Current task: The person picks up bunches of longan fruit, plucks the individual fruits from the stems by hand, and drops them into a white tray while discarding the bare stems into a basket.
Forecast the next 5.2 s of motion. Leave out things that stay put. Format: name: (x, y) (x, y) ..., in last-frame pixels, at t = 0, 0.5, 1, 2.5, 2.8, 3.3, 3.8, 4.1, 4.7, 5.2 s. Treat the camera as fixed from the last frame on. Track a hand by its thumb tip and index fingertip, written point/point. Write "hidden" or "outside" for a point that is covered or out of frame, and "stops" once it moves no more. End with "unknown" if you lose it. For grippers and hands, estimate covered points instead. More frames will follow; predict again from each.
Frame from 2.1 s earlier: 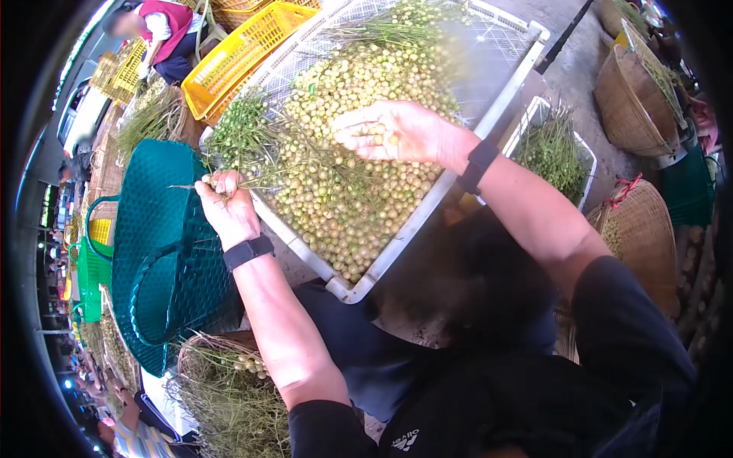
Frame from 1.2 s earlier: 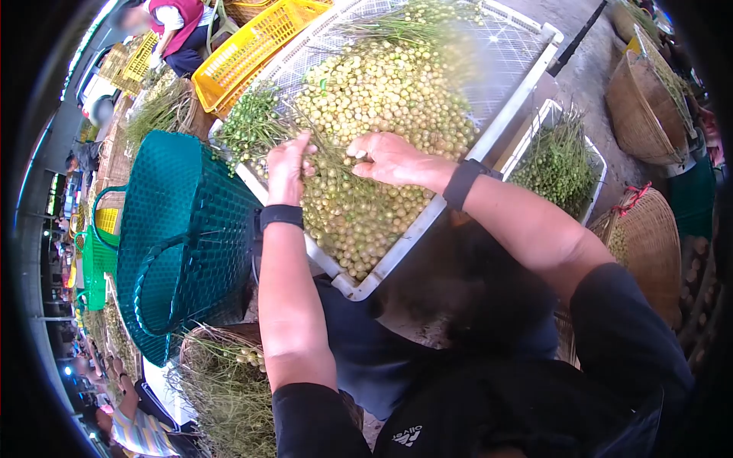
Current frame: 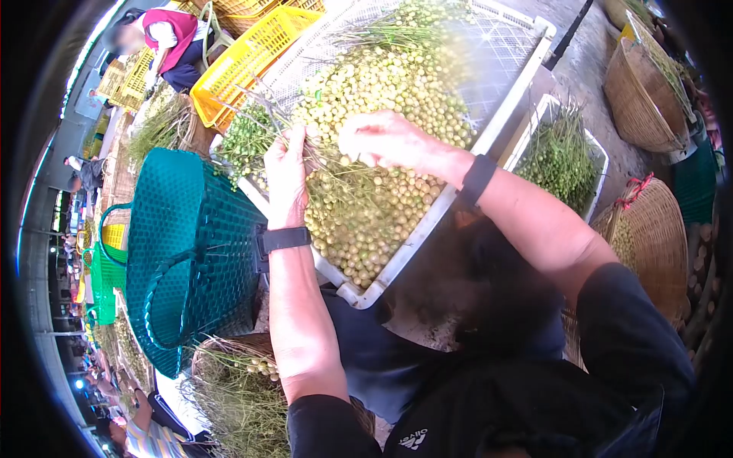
bunch of longan stems with fruit: (313, 163) (296, 164) (307, 158) (312, 154) (307, 157) (306, 162) (301, 164) (295, 166) (299, 165) (331, 154)
left hand: (298, 124)/(306, 131) (262, 124)/(278, 135) (274, 120)/(292, 136) (272, 119)/(289, 140) (257, 125)/(273, 143) (250, 128)/(269, 147) (249, 127)/(268, 145) (247, 131)/(263, 146) (253, 127)/(272, 144) (346, 134)/(346, 126)
right hand: (347, 144)/(348, 150) (360, 126)/(356, 139) (346, 150)/(353, 172) (350, 143)/(349, 142) (357, 127)/(358, 142) (350, 164)/(342, 173) (357, 161)/(329, 168) (354, 156)/(340, 174) (366, 110)/(339, 112) (359, 135)/(338, 126)

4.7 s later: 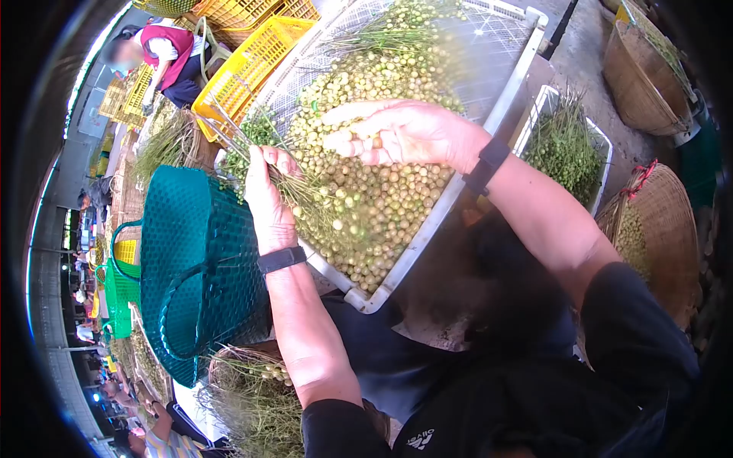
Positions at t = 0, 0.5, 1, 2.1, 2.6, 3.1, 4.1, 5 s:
bunch of longan stems with fruit: (291, 184) (320, 172) (328, 162) (286, 188) (286, 187) (289, 196) (287, 196) (294, 209)
left hand: (250, 145)/(270, 161) (339, 146)/(340, 137) (349, 147)/(342, 143) (248, 150)/(257, 151) (255, 148)/(264, 149) (252, 147)/(263, 148) (246, 149)/(259, 144) (241, 159)/(249, 162)
right hand: (356, 122)/(330, 126) (351, 148)/(331, 139) (353, 148)/(340, 143) (349, 164)/(341, 156) (342, 150)/(338, 143) (335, 200)/(338, 201) (330, 191)/(335, 194) (317, 198)/(318, 192)

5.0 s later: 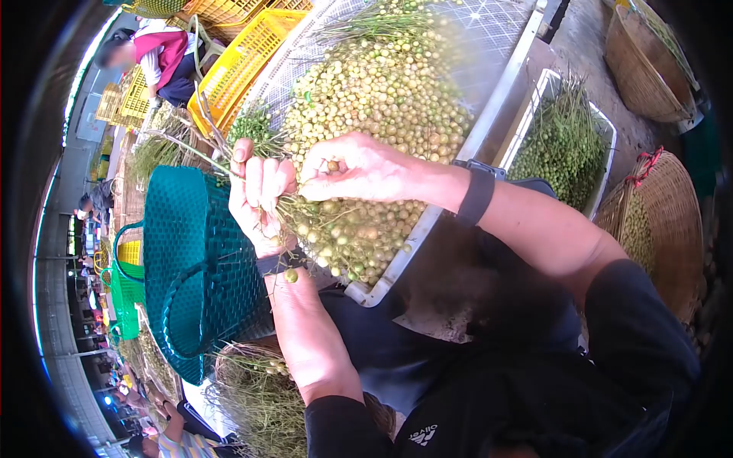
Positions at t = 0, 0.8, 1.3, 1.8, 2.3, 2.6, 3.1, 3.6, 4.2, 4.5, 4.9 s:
bunch of longan stems with fruit: (285, 206) (288, 212) (271, 215) (279, 215) (274, 215) (268, 215) (282, 210) (271, 211) (260, 211) stops
left hand: (229, 158)/(236, 161) (238, 154)/(245, 152) (216, 166)/(225, 165) (223, 160)/(230, 160) (220, 163)/(227, 163) (215, 165)/(221, 164) (230, 155)/(238, 153) (214, 165)/(222, 168) (212, 170)/(215, 170) (214, 169)/(216, 170) (208, 172)/(214, 173)
right hand: (308, 193)/(309, 187) (323, 186)/(328, 193) (331, 145)/(339, 170) (325, 182)/(331, 190) (323, 155)/(328, 168) (320, 182)/(341, 193) (318, 178)/(329, 192) (322, 189)/(322, 191) (335, 172)/(325, 176) (317, 190)/(324, 200) (316, 192)/(320, 204)

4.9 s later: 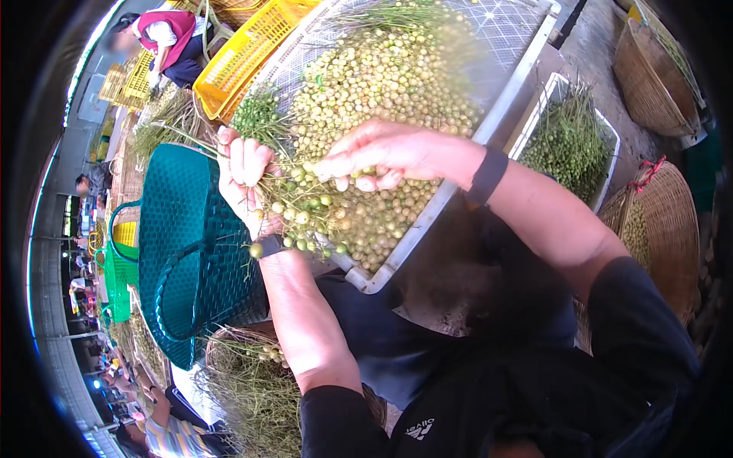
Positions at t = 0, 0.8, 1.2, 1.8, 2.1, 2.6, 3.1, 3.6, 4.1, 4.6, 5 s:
bunch of longan stems with fruit: (269, 189) (279, 187) (274, 189) (271, 197) (287, 192) (289, 198) (288, 198) (270, 190) (291, 184) stops
left hand: (218, 143)/(224, 143) (225, 136)/(233, 137) (228, 141)/(226, 144) (224, 145)/(220, 151) (244, 142)/(240, 144) (234, 140)/(233, 145) (239, 139)/(237, 145) (220, 144)/(224, 144) (242, 128)/(252, 125) (240, 130)/(249, 127) (247, 128)/(256, 126)
right hand: (329, 168)/(331, 181) (320, 168)/(322, 170) (329, 161)/(322, 161) (328, 165)/(324, 178) (317, 176)/(311, 180) (326, 184)/(312, 181) (322, 179)/(315, 186) (334, 138)/(327, 160) (322, 172)/(330, 186) (320, 159)/(319, 168) (324, 162)/(324, 165)

